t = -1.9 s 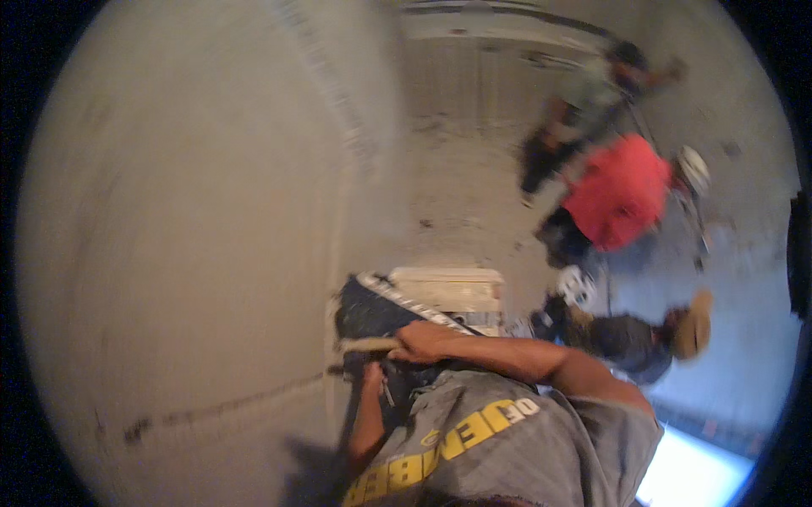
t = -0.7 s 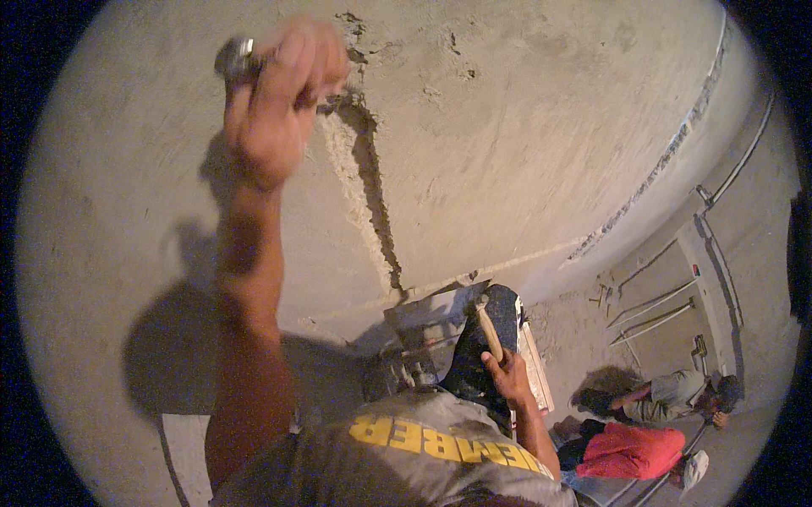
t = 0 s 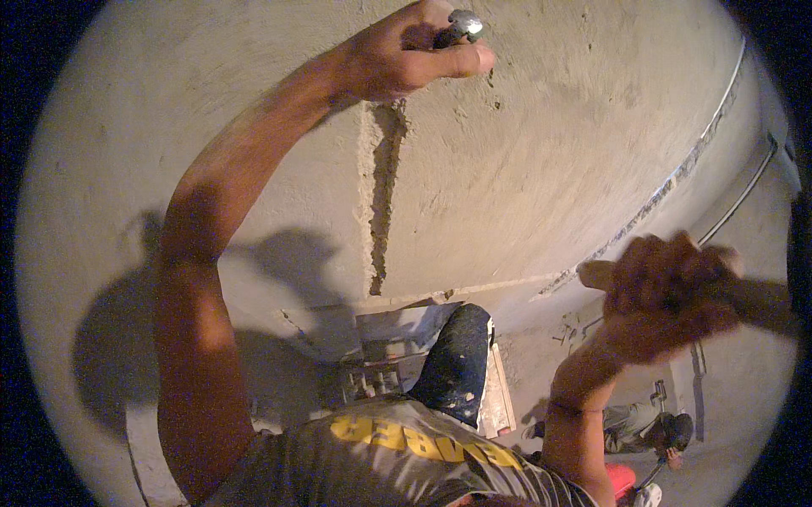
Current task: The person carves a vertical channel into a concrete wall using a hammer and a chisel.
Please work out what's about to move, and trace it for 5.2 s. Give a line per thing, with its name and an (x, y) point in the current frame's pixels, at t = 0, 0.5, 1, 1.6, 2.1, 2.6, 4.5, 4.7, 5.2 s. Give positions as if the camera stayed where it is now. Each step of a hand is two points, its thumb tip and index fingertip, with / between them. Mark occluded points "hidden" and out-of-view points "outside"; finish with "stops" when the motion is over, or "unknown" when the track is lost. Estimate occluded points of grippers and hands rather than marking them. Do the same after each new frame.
wooden-handled hammer: (759, 304) (768, 387) (757, 412) (729, 308) (735, 375) (742, 402) (742, 391) (630, 172) (679, 222)
metal chisel: (444, 39) (460, 56) (462, 60) (464, 64) (465, 65) (456, 67) (451, 61) (452, 65) (457, 68)
left hand: (488, 52)/(442, 57) (499, 84)/(441, 75) (495, 88)/(443, 78) (498, 94)/(450, 79) (500, 96)/(446, 80) (498, 94)/(444, 79) (494, 84)/(445, 78) (490, 91)/(442, 81) (492, 92)/(443, 82)
right hand: (719, 275)/(678, 249) (701, 305)/(670, 264) (750, 359)/(709, 332) (648, 284)/(645, 266) (692, 327)/(661, 284) (668, 269)/(641, 254) (739, 400)/(758, 365) (560, 225)/(560, 237) (594, 262)/(587, 254)

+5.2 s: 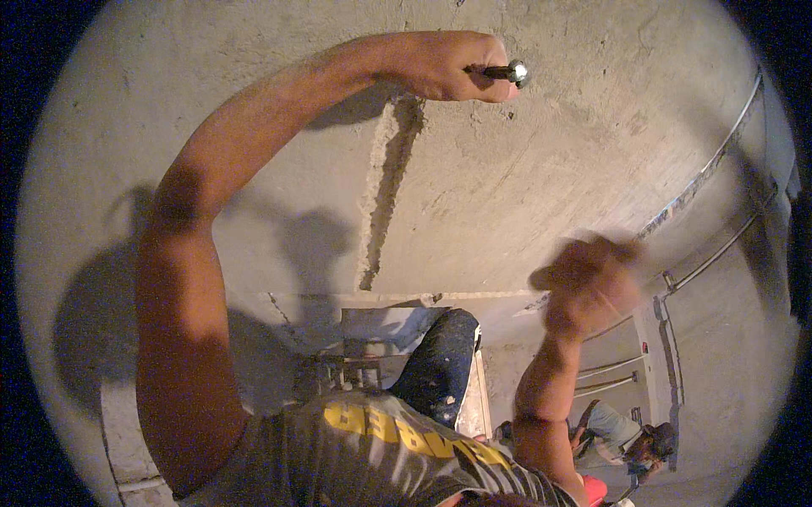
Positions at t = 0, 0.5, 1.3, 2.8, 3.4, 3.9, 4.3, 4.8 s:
wooden-handled hammer: (679, 241) (700, 302) (754, 390) (753, 322) (749, 402) (752, 392) (677, 194) (650, 180)
right hand: (595, 271)/(587, 264) (613, 273)/(595, 264) (716, 399)/(675, 356) (690, 313)/(654, 315) (722, 412)/(699, 360) (703, 374)/(701, 359) (626, 281)/(613, 290) (591, 244)/(592, 248)

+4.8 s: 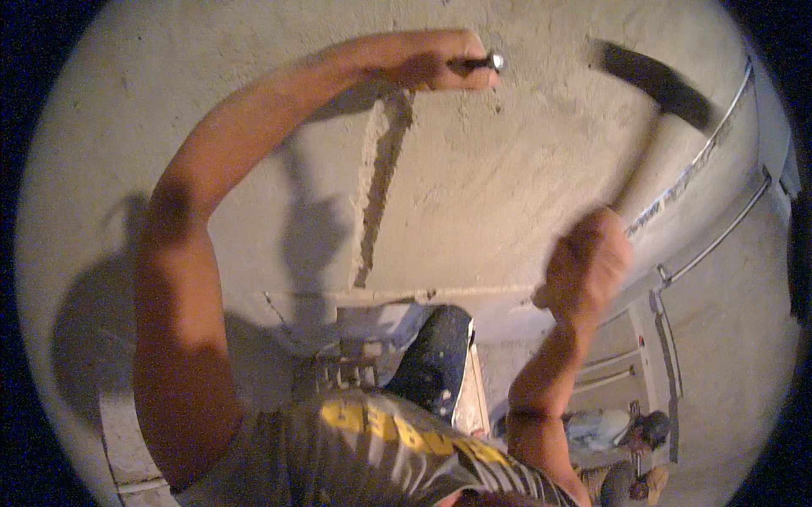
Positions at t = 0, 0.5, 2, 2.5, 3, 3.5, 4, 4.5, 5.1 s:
wooden-handled hammer: (641, 158) (642, 152) (581, 133) (600, 134) (586, 126) (558, 132) (563, 118) (616, 278) (691, 273)
metal chisel: (463, 65) (464, 58) (464, 54) (467, 58) (464, 58) (459, 50) (459, 51) (421, 196) (439, 25)
left hand: (493, 83)/(452, 73) (496, 78)/(456, 71) (488, 81)/(448, 68) (486, 80)/(449, 69) (483, 80)/(444, 67) (485, 76)/(442, 63) (480, 71)/(439, 60) (448, 183)/(425, 185) (475, 37)/(438, 51)
right hand: (583, 223)/(585, 228) (606, 232)/(587, 240) (572, 201)/(567, 226) (569, 193)/(571, 217) (561, 193)/(561, 205) (556, 185)/(549, 214) (549, 166)/(541, 201) (588, 305)/(560, 300) (658, 303)/(627, 269)

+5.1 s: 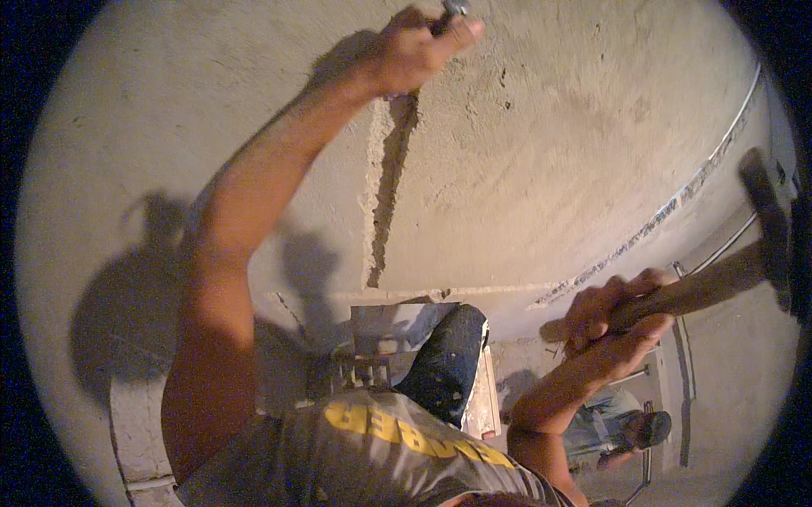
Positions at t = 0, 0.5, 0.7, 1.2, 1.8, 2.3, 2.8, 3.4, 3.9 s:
wooden-handled hammer: (704, 284) (637, 86) (742, 166) (560, 85) (616, 227) (650, 235) (688, 123) (552, 87) (596, 281)
metal chisel: (440, 25) (449, 35) (460, 32) (458, 28) (420, 138) (449, 27) (449, 26) (430, 60) (431, 147)
left hand: (479, 37)/(441, 53) (485, 42)/(451, 52) (490, 43)/(455, 49) (474, 49)/(448, 55) (460, 136)/(439, 138) (480, 32)/(444, 49) (479, 33)/(444, 53) (468, 69)/(444, 74) (480, 148)/(449, 156)
right hand: (669, 315)/(640, 278) (639, 150)/(621, 170) (672, 171)/(641, 173) (564, 144)/(558, 164) (595, 283)/(565, 286) (605, 294)/(571, 293) (634, 154)/(608, 177) (558, 154)/(552, 177) (563, 319)/(543, 299)

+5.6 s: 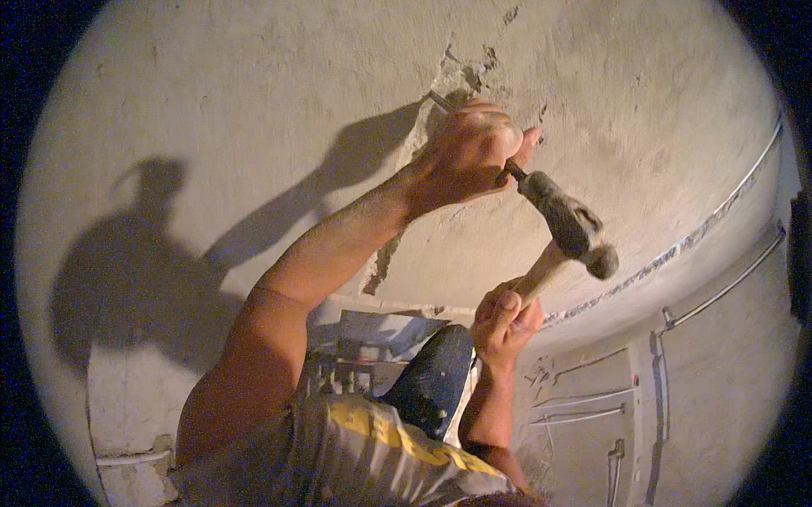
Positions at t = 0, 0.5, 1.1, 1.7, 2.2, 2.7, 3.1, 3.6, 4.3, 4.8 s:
wooden-handled hammer: (548, 262) (556, 261) (602, 323) (629, 397) (630, 391) (626, 397) (635, 416) (591, 302) (639, 351) (663, 375)
metal chisel: (480, 137) (481, 139) (471, 166) (479, 152) (486, 158) (484, 149) (485, 151) (493, 147) (491, 138) (492, 132)
left hand: (531, 153)/(494, 153) (530, 146)/(494, 148) (518, 171)/(482, 174) (524, 155)/(484, 158) (531, 152)/(501, 160) (530, 143)/(495, 155) (531, 147)/(503, 156) (534, 136)/(509, 148) (530, 126)/(500, 142) (535, 118)/(505, 135)
right hand: (506, 303)/(499, 315) (531, 308)/(514, 315) (559, 339)/(537, 334) (598, 402)/(576, 374) (601, 389)/(577, 359) (595, 385)/(573, 353) (613, 412)/(595, 379) (537, 313)/(526, 319) (609, 367)/(594, 362) (615, 369)/(597, 351)

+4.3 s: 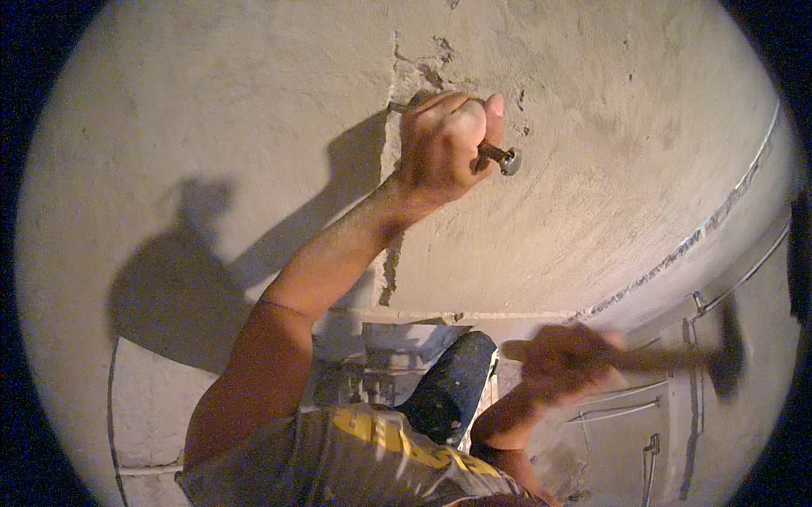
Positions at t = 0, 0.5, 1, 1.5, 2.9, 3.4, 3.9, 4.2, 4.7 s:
wooden-handled hammer: (653, 360) (673, 394) (676, 430) (677, 456) (683, 428) (678, 462) (674, 488) (569, 234) (547, 230)
metal chisel: (457, 134) (456, 128) (451, 131) (450, 126) (447, 126) (444, 119) (443, 120) (443, 124) (435, 118)
left hand: (499, 114)/(468, 138) (502, 105)/(470, 129) (495, 109)/(463, 133) (492, 105)/(460, 130) (489, 111)/(458, 127) (487, 95)/(452, 120) (480, 101)/(454, 120) (473, 105)/(445, 126) (465, 109)/(438, 127)
right hand: (619, 378)/(601, 373) (616, 387)/(597, 365) (639, 398)/(626, 392) (651, 450)/(635, 411) (640, 430)/(613, 401) (602, 429)/(587, 391) (640, 478)/(623, 438) (535, 288)/(527, 303) (511, 295)/(501, 313)

